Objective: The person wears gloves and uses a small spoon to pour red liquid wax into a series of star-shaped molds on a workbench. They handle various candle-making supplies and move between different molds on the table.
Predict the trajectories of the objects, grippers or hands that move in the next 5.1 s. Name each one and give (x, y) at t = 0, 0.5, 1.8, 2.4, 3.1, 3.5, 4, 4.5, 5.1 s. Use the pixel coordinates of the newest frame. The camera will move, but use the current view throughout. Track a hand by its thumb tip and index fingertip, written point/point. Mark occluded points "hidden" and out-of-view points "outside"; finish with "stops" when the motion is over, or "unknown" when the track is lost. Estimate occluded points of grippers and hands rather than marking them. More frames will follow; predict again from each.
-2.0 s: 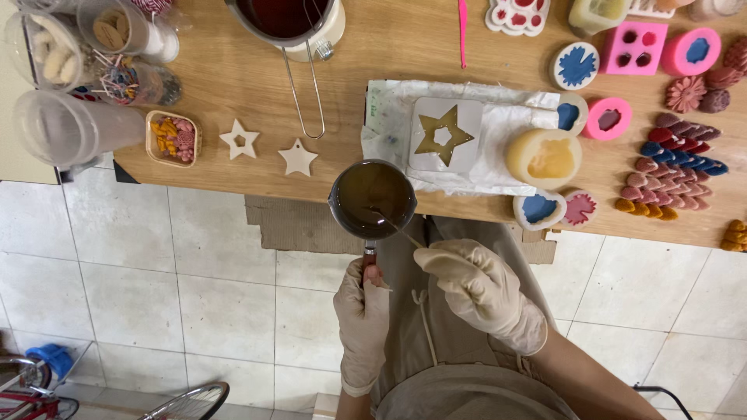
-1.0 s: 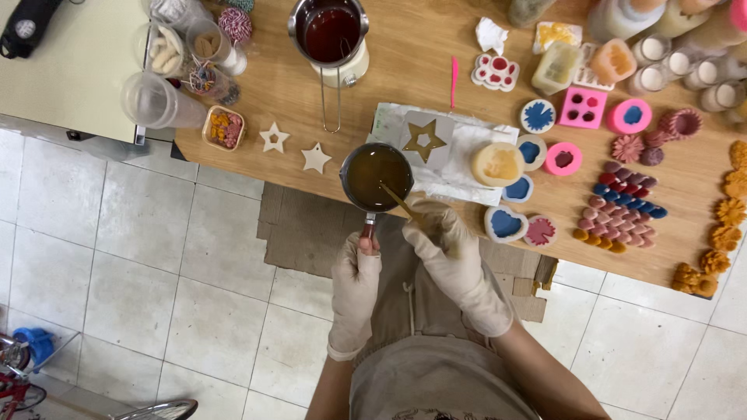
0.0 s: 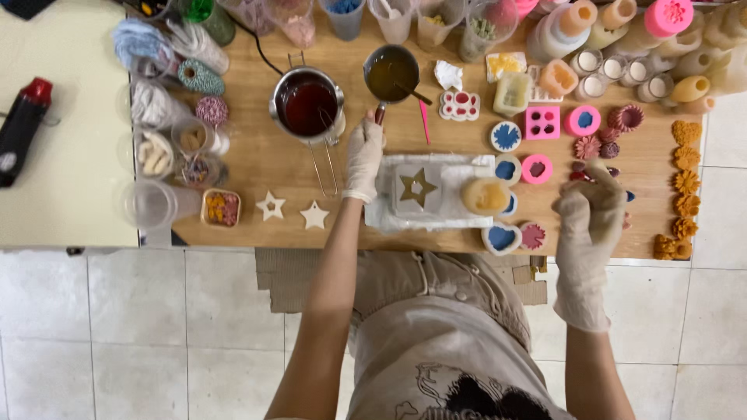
wooden stirring stick: (414, 93) (410, 92) (404, 77) stops
thin pink plastic tool: (425, 120) (425, 120) (419, 100) (417, 145) (390, 180) (392, 186) (393, 182) (395, 180) (391, 173)
left hand: (371, 115)/(381, 137) (374, 102)/(383, 120) (383, 244)/(369, 231) (392, 211)/(387, 190) (396, 208)/(393, 191) (398, 209)/(391, 189) (397, 209)/(392, 189) stops
right hand: (571, 200)/(591, 169) (575, 197)/(592, 184) (424, 113)/(435, 101) (434, 144)/(433, 137) (408, 179)/(395, 171) (410, 181)/(400, 179) (409, 176)/(401, 173) (410, 175)/(399, 172) (406, 172)/(395, 167)

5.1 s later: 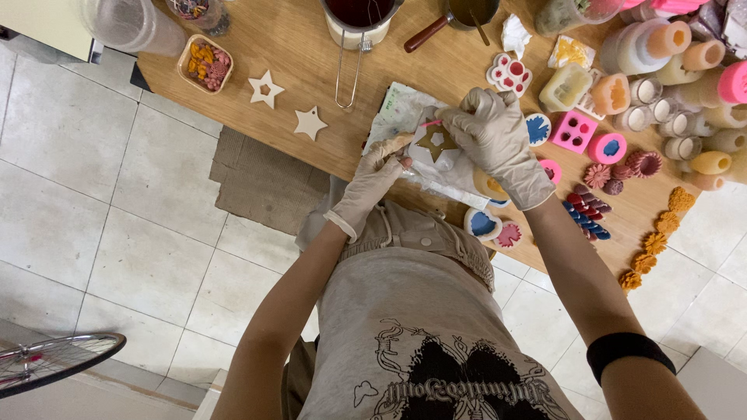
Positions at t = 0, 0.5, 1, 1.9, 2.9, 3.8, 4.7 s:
thin pink plastic tool: (433, 123) hidden hidden (459, 99) (497, 16) (474, 59) (474, 59)
left hand: (403, 161)/(412, 141) (404, 159)/(409, 140) (407, 162)/(411, 141) (401, 161)/(410, 140) (393, 161)/(398, 140) (381, 161)/(385, 147) (320, 149)/(285, 131)
right hand: (446, 129)/(439, 118) (452, 150)/(437, 140) (451, 144)/(431, 140) (485, 105)/(485, 104) (504, 22)/(511, 19) (486, 64)/(492, 47) (498, 144)/(499, 137)

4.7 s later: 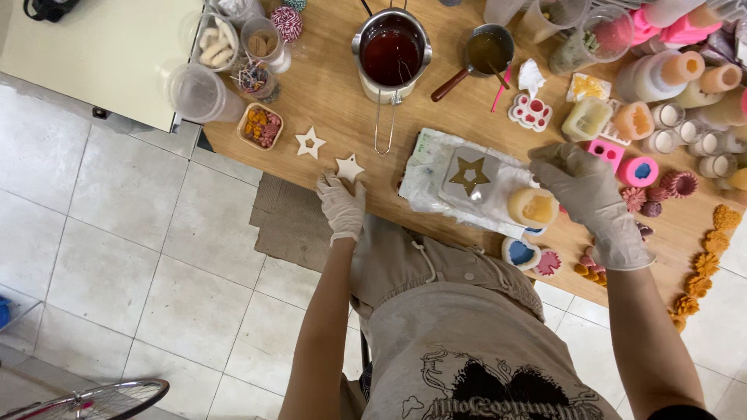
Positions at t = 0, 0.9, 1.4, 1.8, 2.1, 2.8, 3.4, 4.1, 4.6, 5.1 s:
square silicone star mold: (469, 175) (469, 175) (469, 175) (469, 175) (467, 174) (466, 178) (462, 178) (396, 194) (352, 194) (342, 188)
solid white star ornament: (349, 168) (315, 101) (318, 104) (316, 117) stops
left hand: (361, 183)/(329, 170) (320, 110)/(300, 103) (321, 115)/(301, 106) (369, 165)/(368, 159) (437, 196)/(437, 196) (435, 189)/(439, 194) (429, 188)/(435, 193) (367, 210)/(373, 213) (323, 210)/(329, 213) (315, 198)/(319, 202)
right hand: (535, 166)/(534, 159) (511, 182)/(511, 171) (510, 180)/(510, 170) (505, 163)/(507, 151) (502, 164)/(502, 157) (499, 170)/(496, 166) (494, 170)/(492, 164) (420, 182)/(419, 176) (371, 180)/(374, 177) (357, 176)/(361, 174)

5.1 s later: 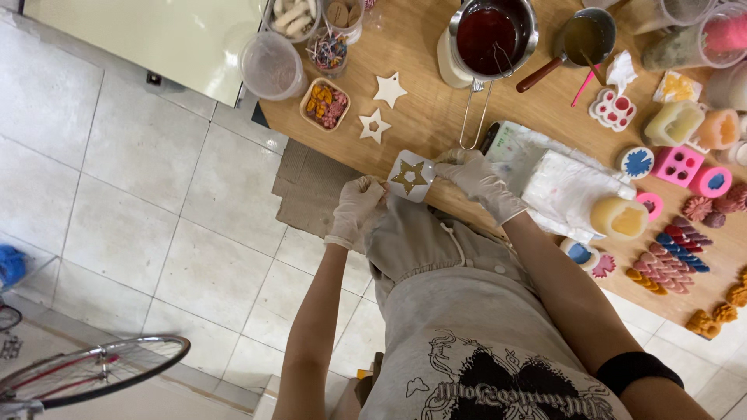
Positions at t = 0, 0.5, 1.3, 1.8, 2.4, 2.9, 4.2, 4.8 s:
square silicone star mold: (410, 176) (402, 163) (399, 156) (401, 153) (450, 159) stops
steel melting pot with wire handle: (494, 36) (494, 36) (494, 36) (494, 36) (494, 36) (494, 36) (471, 62) (564, 123)
small metal spoon: (502, 58) (502, 58) (502, 58) (502, 58) (502, 58) (502, 58) (478, 87) (590, 151)
left hand: (382, 184)/(386, 189) (375, 173)/(380, 178) (372, 167)/(377, 170) (369, 167)/(374, 168) (398, 184)/(389, 189) (426, 186)/(403, 179) (474, 125)/(475, 131) (523, 189)/(520, 196)
right hand: (435, 167)/(436, 164) (425, 159)/(428, 158) (421, 150)/(421, 151) (422, 148)/(425, 149) (469, 188)/(463, 187) (591, 251)/(601, 213) (628, 261)/(661, 239) (577, 198)/(618, 163)

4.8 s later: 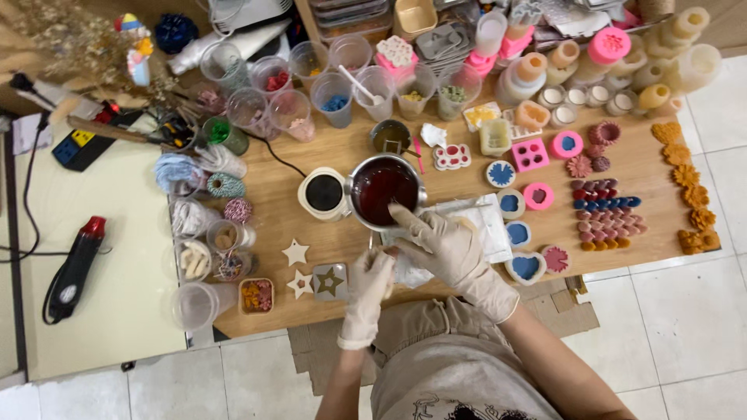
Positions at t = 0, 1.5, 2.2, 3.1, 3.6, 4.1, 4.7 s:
steel melting pot with wire handle: (385, 192) (432, 194) (433, 195) (423, 192) (407, 189) stops
small metal spoon: (396, 207) (448, 186) (443, 197) (445, 197) (455, 210) (462, 204) (468, 205)
left hand: (390, 254)/(392, 260) (429, 253)/(425, 269) (427, 254)/(424, 266) (422, 252)/(421, 260) (408, 250)/(410, 255) stops
right hand: (403, 245)/(400, 209) (485, 183)/(479, 172) (488, 180)/(476, 177) (495, 178)/(483, 177) (501, 194)/(489, 192) (494, 210)/(484, 201) (502, 210)/(491, 200)

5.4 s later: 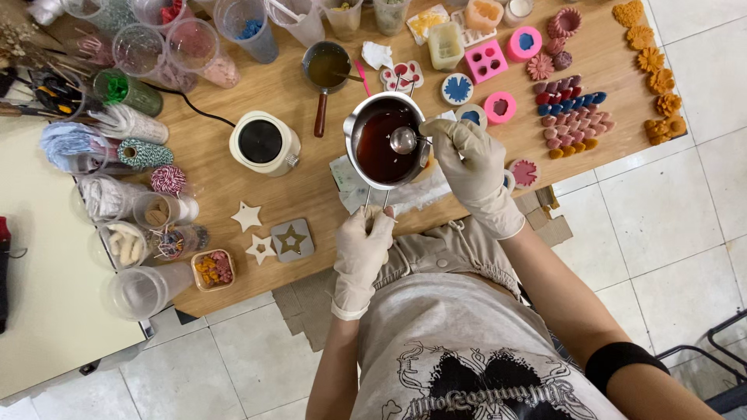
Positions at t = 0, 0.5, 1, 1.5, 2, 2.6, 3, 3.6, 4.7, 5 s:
steel melting pot with wire handle: (389, 141) (394, 141) (392, 141) (370, 136) (370, 133) (371, 131) (379, 134) (391, 136) (375, 132) (374, 132)
small metal spoon: (404, 140) (406, 146) (408, 145) (423, 155) (430, 152) (432, 145) (400, 136) (406, 141) (435, 156) (434, 149)
left hand: (391, 210)/(392, 220) (395, 210)/(395, 221) (395, 208)/(395, 222) (378, 205)/(379, 214) (377, 203)/(378, 212) (376, 204)/(378, 211) (383, 206)/(386, 213) (394, 205)/(393, 220) (378, 202)/(381, 206) (377, 202)/(379, 206)
right hand: (441, 129)/(429, 125) (455, 124)/(441, 124) (457, 123)/(444, 123) (475, 136)/(460, 134) (464, 155)/(453, 145) (474, 151)/(463, 141) (440, 128)/(432, 121) (456, 117)/(446, 119) (476, 147)/(465, 140) (462, 169)/(450, 156)

